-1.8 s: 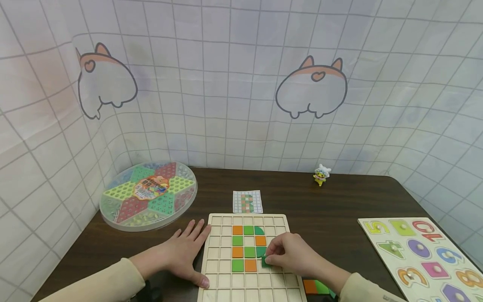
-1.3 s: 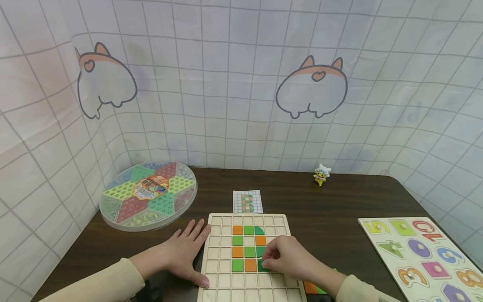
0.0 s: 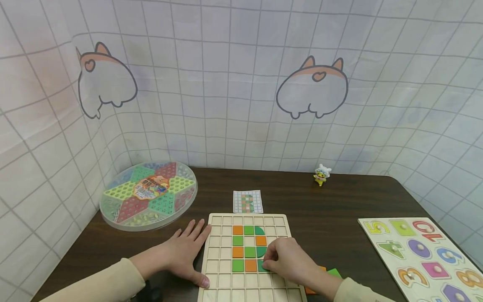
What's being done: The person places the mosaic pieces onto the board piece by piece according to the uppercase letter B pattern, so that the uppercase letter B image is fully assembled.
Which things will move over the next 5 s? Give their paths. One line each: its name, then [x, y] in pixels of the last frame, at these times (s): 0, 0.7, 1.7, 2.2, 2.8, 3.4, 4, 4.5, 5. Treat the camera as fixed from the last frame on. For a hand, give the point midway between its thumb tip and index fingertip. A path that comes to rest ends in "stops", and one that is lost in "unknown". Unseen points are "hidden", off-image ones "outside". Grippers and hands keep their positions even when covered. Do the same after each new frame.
orange square tile: [322, 268] [322, 268] [322, 268] [322, 268] [322, 268] [322, 268] [317, 264] [315, 262] [286, 258]
right hand: [262, 263] [266, 258] [329, 264] [333, 271] [332, 273] [328, 269] [314, 260] [312, 259] [284, 257]

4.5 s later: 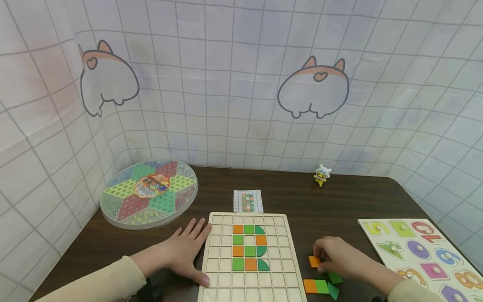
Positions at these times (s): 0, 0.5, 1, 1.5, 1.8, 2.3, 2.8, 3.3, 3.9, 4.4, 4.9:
orange square tile: [315, 262] [286, 258] [250, 274] [240, 278] stops
right hand: [311, 259] [284, 257] [252, 273] [242, 279] [240, 278] [239, 278] [239, 277] [239, 277] [268, 262] [308, 265] [316, 282]

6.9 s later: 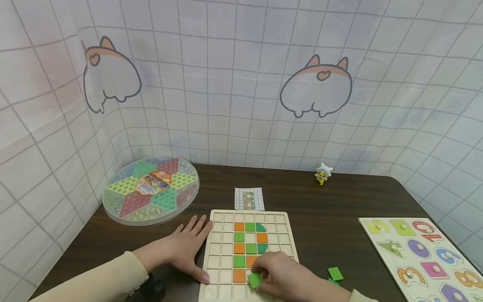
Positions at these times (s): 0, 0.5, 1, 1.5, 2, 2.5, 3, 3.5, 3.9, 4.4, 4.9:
light green square tile: [255, 280] [241, 291] stops
orange square tile: [310, 284] [310, 284] [310, 284] [310, 284] [310, 284] [310, 284] [310, 284] [310, 284] [309, 283] [309, 281] [291, 274]
right hand: [254, 277] [243, 288] [242, 290] [240, 290] [240, 292] [240, 289] [266, 272] [303, 271] [304, 279] [305, 279] [288, 273]

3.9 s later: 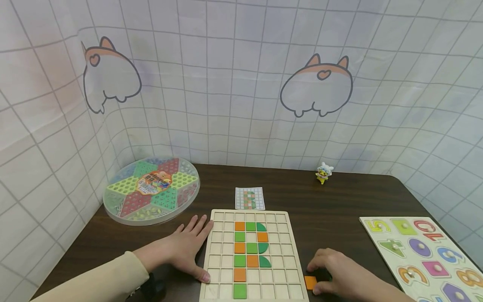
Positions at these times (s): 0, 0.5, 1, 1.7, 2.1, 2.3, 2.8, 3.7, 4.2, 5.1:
orange square tile: [310, 283] [310, 280] [292, 273] [256, 290] stops
right hand: [305, 278] [306, 278] [289, 272] [254, 286] [254, 287] [254, 289] [255, 289] [277, 272] [325, 257] [331, 267]

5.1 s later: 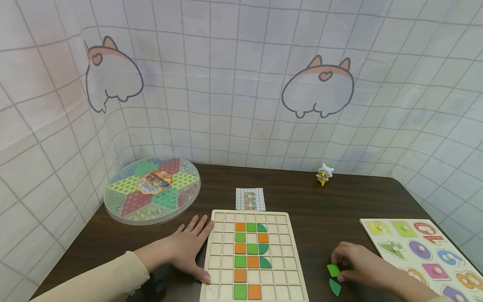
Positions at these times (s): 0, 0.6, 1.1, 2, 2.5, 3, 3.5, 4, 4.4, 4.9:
light green square tile: [333, 270] [323, 260] [293, 265] [269, 275] stops
right hand: [331, 269] [320, 259] [291, 264] [268, 275] [267, 276] [265, 273] [265, 274] [270, 270] [300, 265] [326, 277]

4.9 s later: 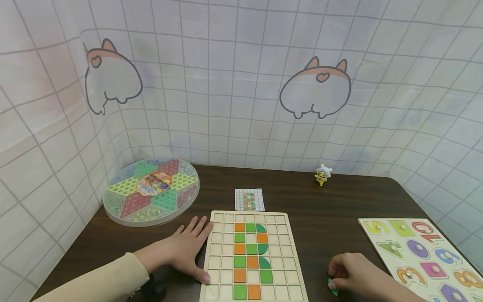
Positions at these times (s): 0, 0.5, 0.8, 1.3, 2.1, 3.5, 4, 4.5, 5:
dark green quarter-circle tile: [333, 286] [329, 283] [327, 284] [320, 273] [287, 266] [270, 290] stops
right hand: [325, 276] [323, 280] [320, 281] [303, 275] [281, 264] [269, 279] [269, 283] [269, 284] [271, 287]

